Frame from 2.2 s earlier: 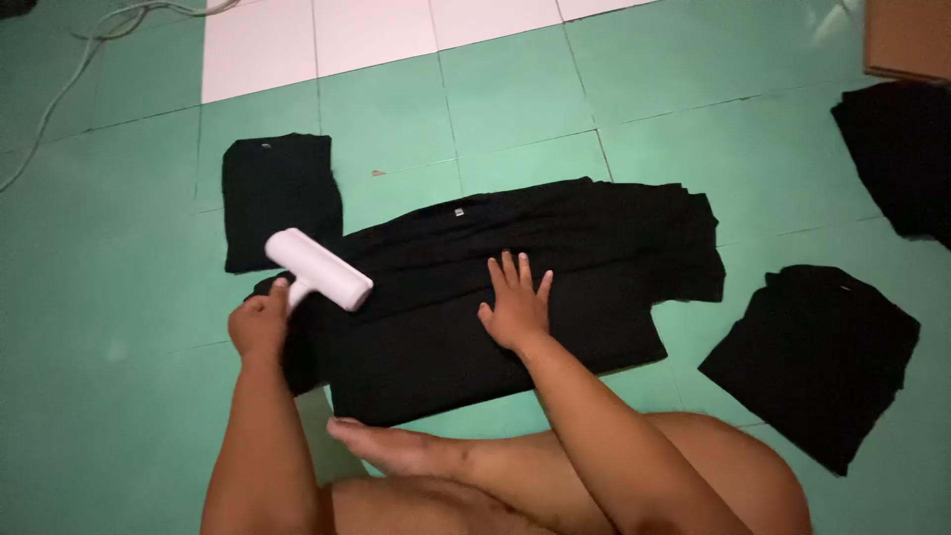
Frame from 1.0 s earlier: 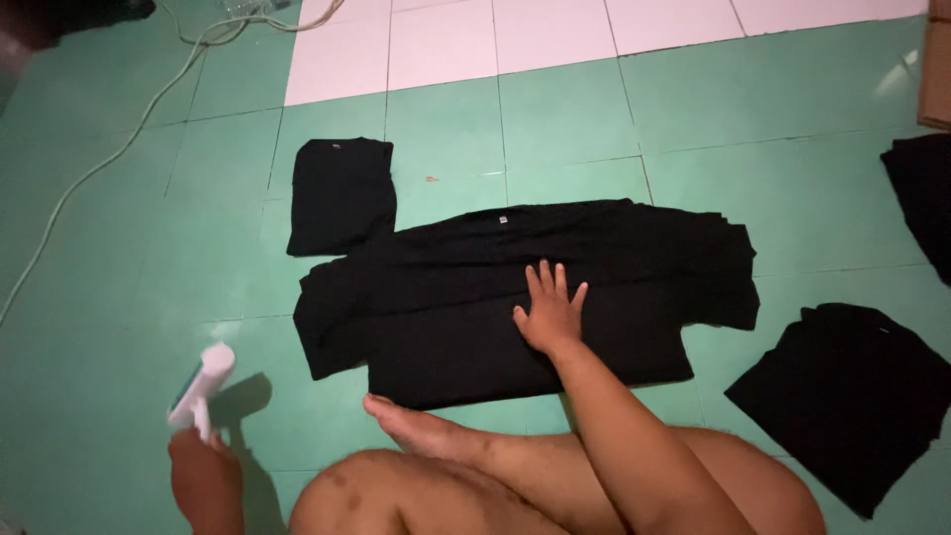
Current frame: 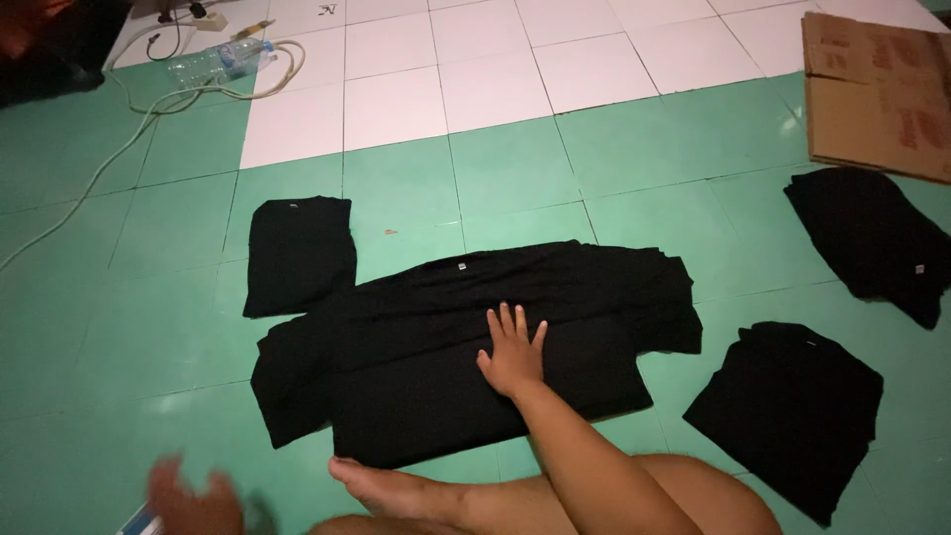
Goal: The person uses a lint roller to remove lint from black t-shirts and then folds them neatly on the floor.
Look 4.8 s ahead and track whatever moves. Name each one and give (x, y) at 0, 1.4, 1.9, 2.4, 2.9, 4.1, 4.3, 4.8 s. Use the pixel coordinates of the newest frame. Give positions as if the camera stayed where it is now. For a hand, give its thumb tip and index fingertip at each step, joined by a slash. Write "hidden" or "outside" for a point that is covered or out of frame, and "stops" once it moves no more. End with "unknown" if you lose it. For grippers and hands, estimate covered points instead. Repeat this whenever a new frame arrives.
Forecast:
right hand: (482, 353)/(492, 313) (569, 265)/(573, 250) (573, 261)/(574, 246) (619, 328)/(619, 316) (638, 374)/(624, 366) (542, 302)/(562, 271) (534, 316)/(542, 279) (500, 379)/(506, 339)

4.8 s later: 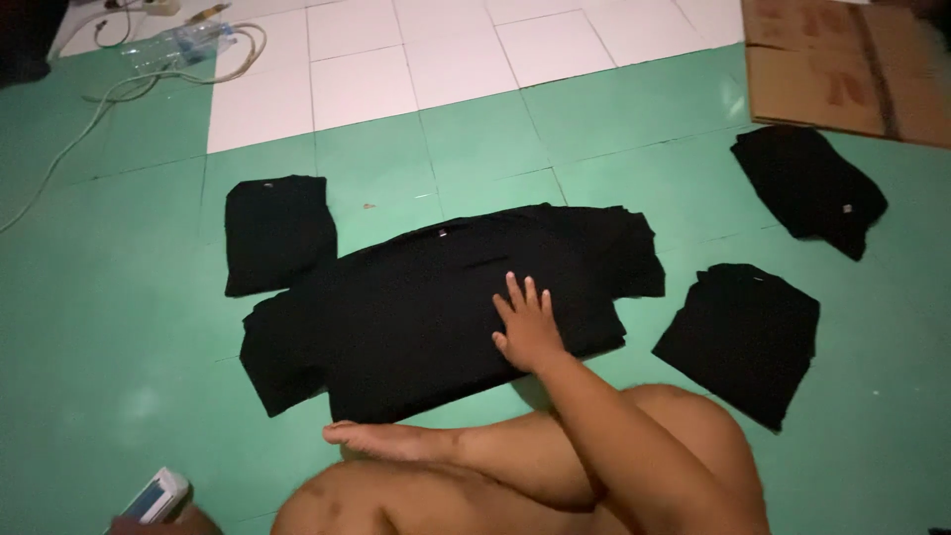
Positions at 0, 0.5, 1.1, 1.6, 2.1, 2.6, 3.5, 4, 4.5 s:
white lint roller: hidden hidden (537, 259) (508, 265) (500, 272) (525, 248) (598, 231) (562, 254) (534, 238)
right hand: (495, 336)/(497, 299) (488, 343)/(487, 316) (489, 276)/(482, 281) (527, 284)/(530, 274) (488, 259)/(529, 252) (496, 240)/(526, 215) (564, 220)/(600, 204) (535, 236)/(558, 227) (507, 223)/(536, 210)

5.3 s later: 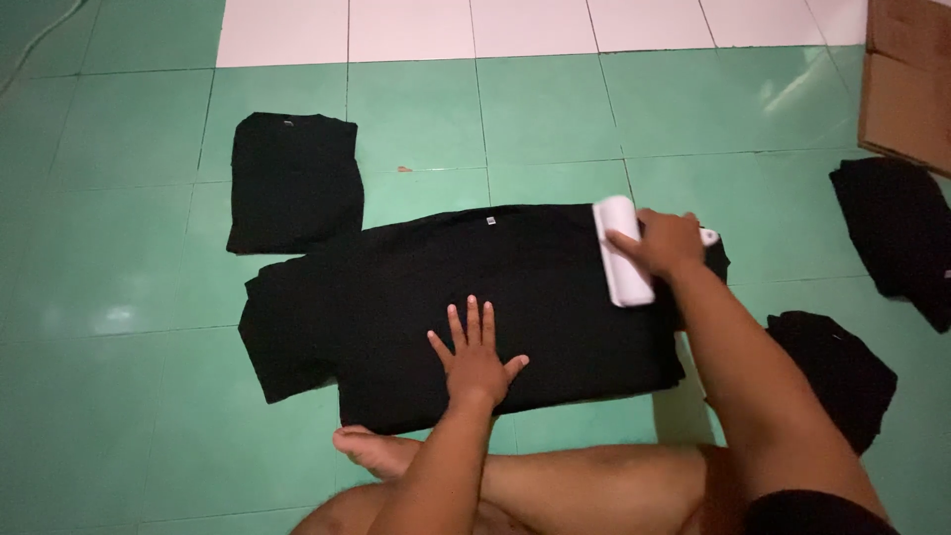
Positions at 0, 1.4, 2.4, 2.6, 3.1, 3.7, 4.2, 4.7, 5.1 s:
white lint roller: (626, 251) (723, 235) (518, 292) (480, 269) (441, 304) (379, 282) (262, 271) (430, 266) (312, 253)
left hand: (524, 358)/(486, 307) (526, 354)/(486, 303) (547, 314)/(540, 309) (502, 294)/(504, 309) (448, 332)/(432, 335) (356, 297)/(347, 288) (225, 303)/(223, 293) (396, 280)/(399, 259) (300, 275)/(286, 269)
right hand: (605, 227)/(637, 224) (692, 230)/(738, 231) (539, 296)/(534, 294) (501, 313)/(506, 281) (496, 342)/(500, 314) (507, 352)/(503, 314) stops

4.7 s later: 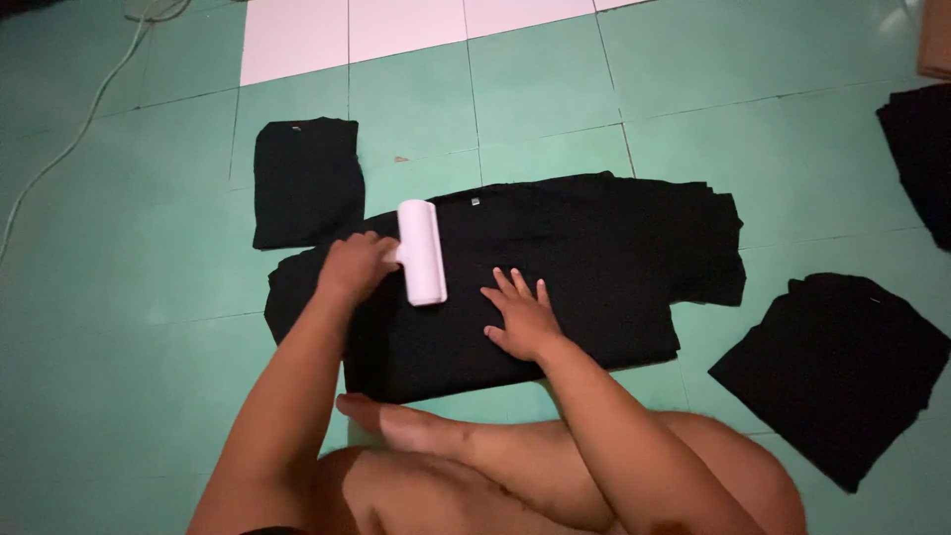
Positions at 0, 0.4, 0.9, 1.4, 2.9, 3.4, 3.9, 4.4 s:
white lint roller: (421, 253) (313, 248) (334, 299) (283, 274) (400, 188) (516, 218) (440, 169) (385, 183)
left hand: (387, 268)/(391, 249) (301, 269)/(291, 264) (306, 317)/(311, 300) (266, 307)/(258, 290) (381, 209)/(374, 197) (484, 225)/(483, 213) (417, 195)/(409, 180) (369, 207)/(360, 188)

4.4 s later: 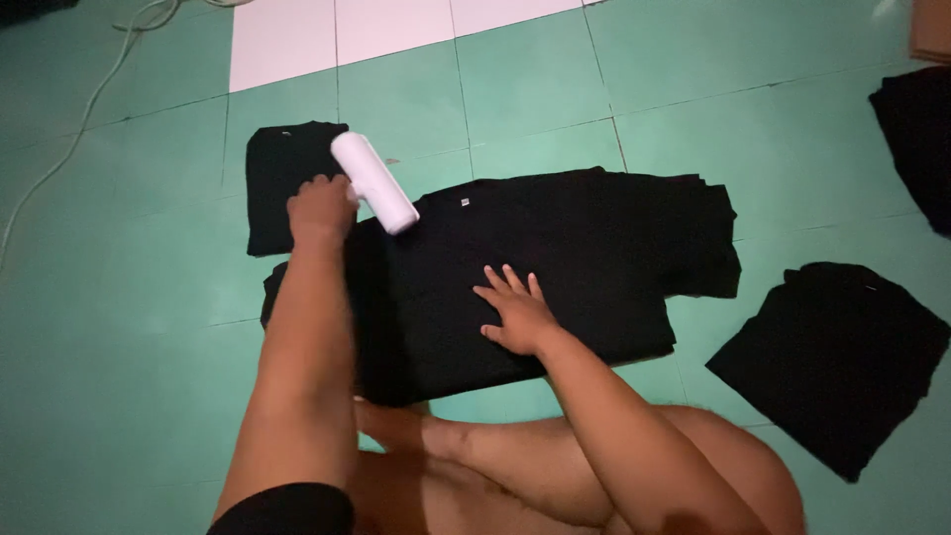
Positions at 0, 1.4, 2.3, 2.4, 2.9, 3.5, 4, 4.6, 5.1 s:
white lint roller: (373, 184) (380, 212) (376, 196) (449, 211) (389, 193) (377, 265) (396, 248) (329, 274) (400, 271)
left hand: (358, 209)/(348, 190) (363, 231)/(353, 218) (355, 225)/(345, 218) (417, 230)/(412, 218) (376, 210)/(363, 199) (354, 290)/(344, 284) (375, 276)/(365, 269) (314, 299)/(305, 292) (373, 292)/(371, 280)

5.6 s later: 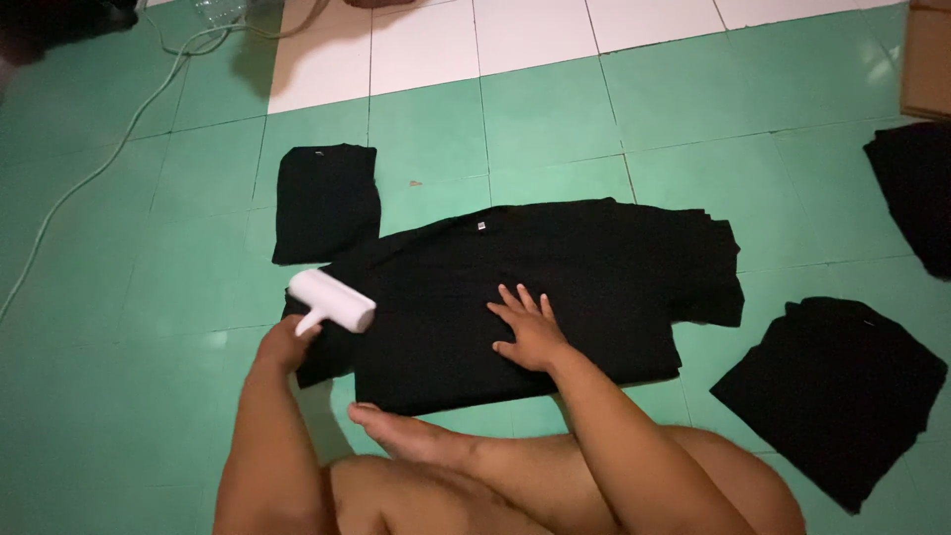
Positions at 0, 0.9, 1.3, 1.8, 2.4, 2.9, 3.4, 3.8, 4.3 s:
white lint roller: (330, 302) (519, 251) (497, 287) (436, 350) (448, 355) (613, 340) (602, 339) (643, 308) (605, 329)
left hand: (320, 327)/(309, 325) (517, 317)/(511, 297) (437, 376)/(436, 373) (381, 365)/(394, 329) (376, 383)/(390, 324) (385, 372)/(392, 318) stops
right hand: (496, 347)/(490, 307) (511, 285)/(505, 281) (509, 307)/(507, 302) (460, 368)/(466, 350) (474, 364)/(474, 342) (641, 350)/(654, 328) (627, 347)/(627, 332) (667, 324)/(668, 305) (637, 345)/(630, 324)

